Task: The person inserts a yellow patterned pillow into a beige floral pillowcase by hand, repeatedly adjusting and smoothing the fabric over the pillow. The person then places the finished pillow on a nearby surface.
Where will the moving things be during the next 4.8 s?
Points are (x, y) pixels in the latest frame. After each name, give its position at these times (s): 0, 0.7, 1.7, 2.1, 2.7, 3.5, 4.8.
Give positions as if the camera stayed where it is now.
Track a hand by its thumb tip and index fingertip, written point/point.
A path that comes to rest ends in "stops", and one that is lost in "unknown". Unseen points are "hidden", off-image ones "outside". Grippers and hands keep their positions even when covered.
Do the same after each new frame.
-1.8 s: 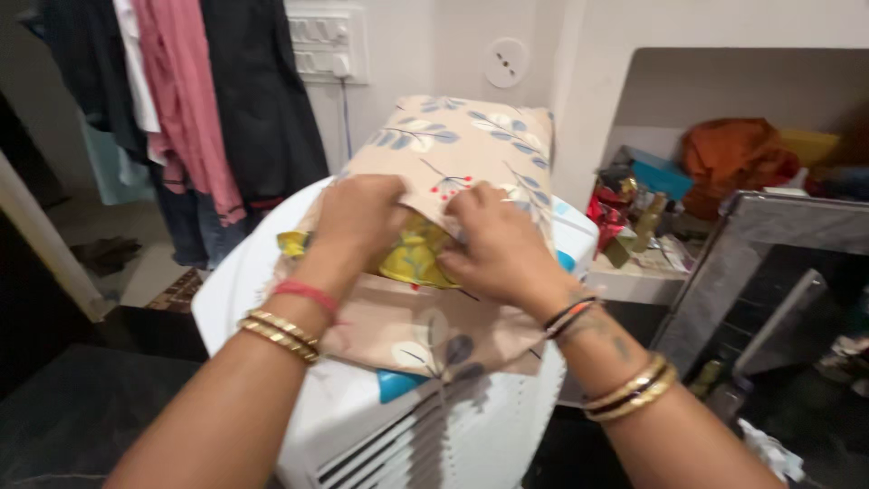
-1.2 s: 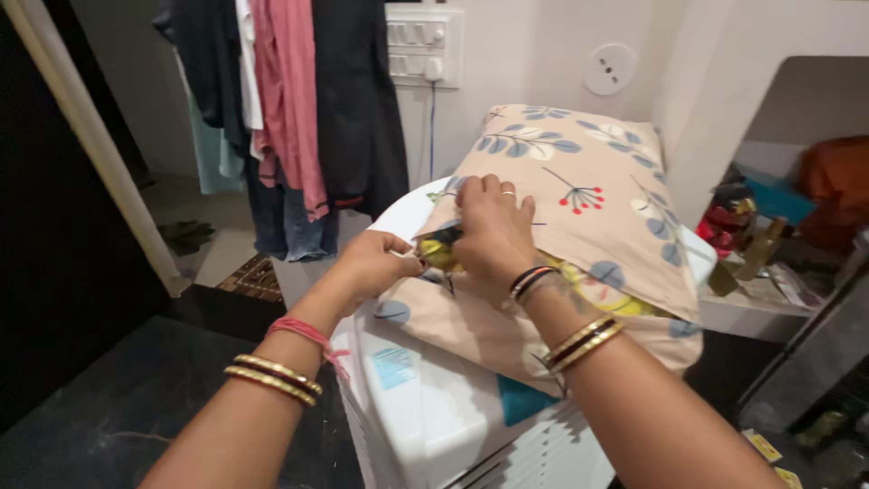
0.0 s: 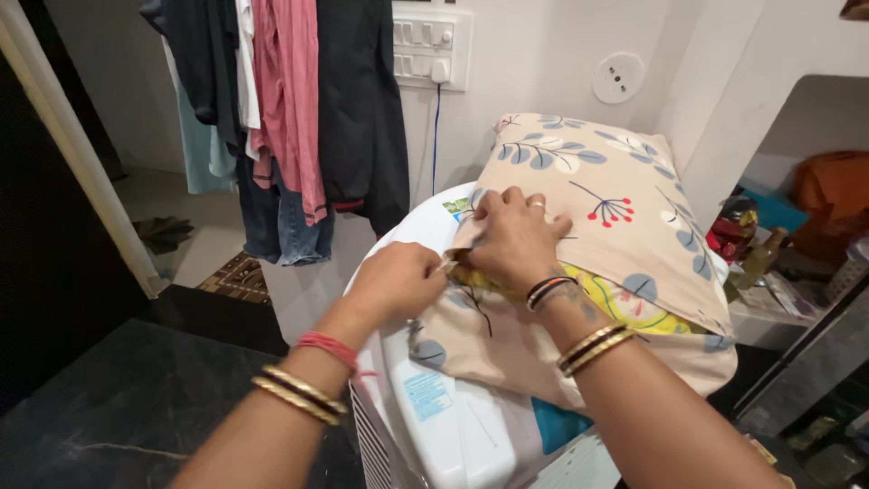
beige floral pillowcase: (577, 258) (586, 259) (590, 256) (596, 253) (613, 249) (598, 233) (614, 233)
yellow patterned pillow: (604, 296) (506, 275) hidden hidden hidden hidden hidden
left hand: (442, 279)/(431, 283) (442, 249)/(448, 213) (531, 239)/(508, 241) (522, 216)/(506, 227) (496, 226)/(491, 220) (458, 246)/(460, 235) (479, 259)/(485, 245)
right hand: (475, 255)/(484, 217) (516, 261)/(513, 250) (709, 278)/(710, 289) (704, 277)/(708, 274) (567, 336)/(557, 277) (512, 237)/(503, 221) (565, 236)/(566, 217)

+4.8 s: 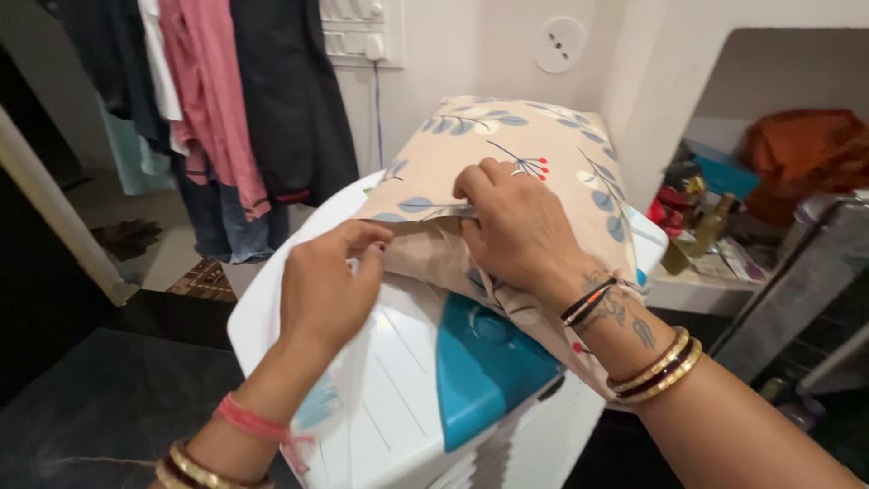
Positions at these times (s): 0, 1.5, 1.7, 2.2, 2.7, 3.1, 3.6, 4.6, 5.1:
beige floral pillowcase: (516, 211) (549, 194) (542, 189) (544, 199) (540, 194) (539, 196) (543, 205) (514, 162) outside
left hand: (381, 247)/(389, 232) (602, 301)/(597, 240) (579, 273)/(561, 251) (629, 307)/(628, 297) (633, 285)/(621, 275) (589, 276)/(584, 265) (573, 317)/(624, 223) unknown
right hand: (466, 218)/(464, 196) (620, 203)/(609, 206) (617, 214)/(612, 225) (637, 236)/(642, 227) (661, 245)/(653, 244) (633, 314)/(639, 300) (640, 305)/(628, 301) (757, 274)/(738, 257) outside

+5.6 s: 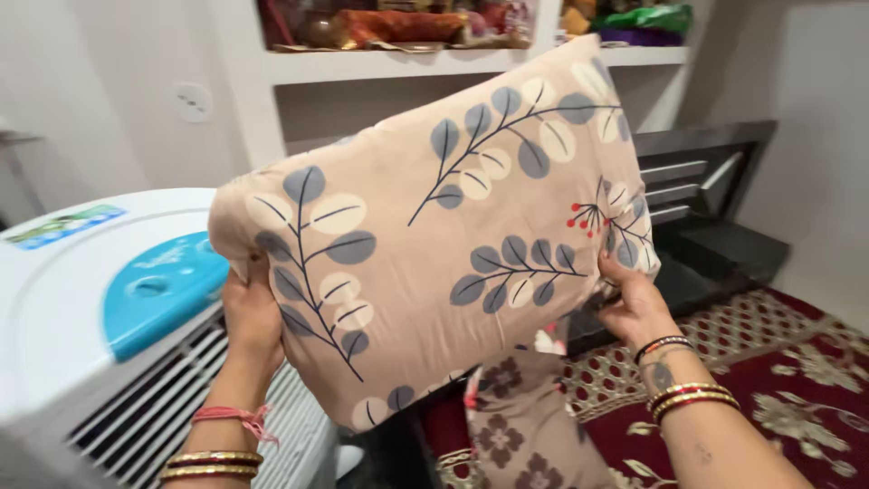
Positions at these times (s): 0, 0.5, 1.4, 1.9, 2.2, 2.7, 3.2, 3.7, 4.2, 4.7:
beige floral pillowcase: (437, 242) (540, 233) (603, 231) (666, 252) (667, 261) (678, 247) (666, 237) (675, 233) (667, 231) (686, 260)
left hand: (260, 248)/(271, 236) (387, 228)/(398, 232) (481, 204)/(474, 189) (577, 193)/(581, 192) (556, 232)/(558, 235) (639, 244)/(631, 203) (618, 231)/(610, 215) (626, 224)/(618, 213) (621, 232)/(611, 219) (650, 259)/(633, 249)
right hand: (605, 256)/(598, 248) (692, 276)/(685, 274) (709, 216)/(760, 135) (693, 250)/(688, 215) (688, 238)/(690, 224) (676, 232)/(669, 222) (674, 222)/(667, 207) (668, 219)/(661, 205) (664, 238)/(641, 215) (661, 250)/(646, 234)

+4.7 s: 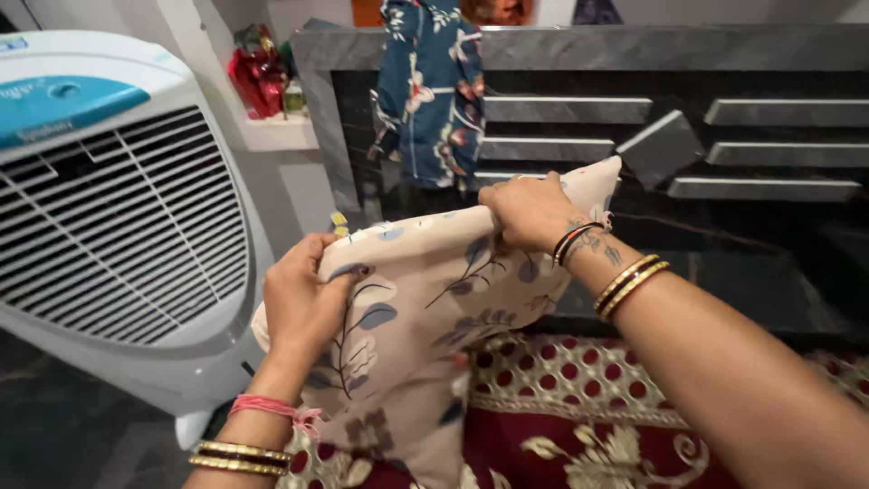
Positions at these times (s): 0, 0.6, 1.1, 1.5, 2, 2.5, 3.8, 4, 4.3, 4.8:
beige floral pillowcase: (434, 283) (573, 347) (701, 392) (775, 356) (809, 336) (776, 326) (722, 310) stops
brown floral pillow: (394, 421) (394, 421) (394, 421) (394, 421) (394, 421) (394, 421) (451, 340) (441, 337) (515, 301) (573, 304)
left hand: (365, 264)/(343, 241) (462, 290)/(446, 267) (569, 328)/(564, 302) (656, 310)/(657, 288) (698, 300)/(696, 281) (597, 306)/(587, 271) (385, 419)/(350, 415) (354, 412)/(337, 407) (400, 333)/(393, 314) (492, 280)/(473, 240)
right hand: (505, 249)/(496, 218) (647, 285)/(645, 255) (781, 342)/(782, 310) (847, 323)/(841, 300) (864, 304)/(856, 294) (744, 300)/(745, 272) (485, 299)/(496, 272) (502, 293)/(506, 263) (606, 272)/(615, 250) (685, 248)/(748, 205)

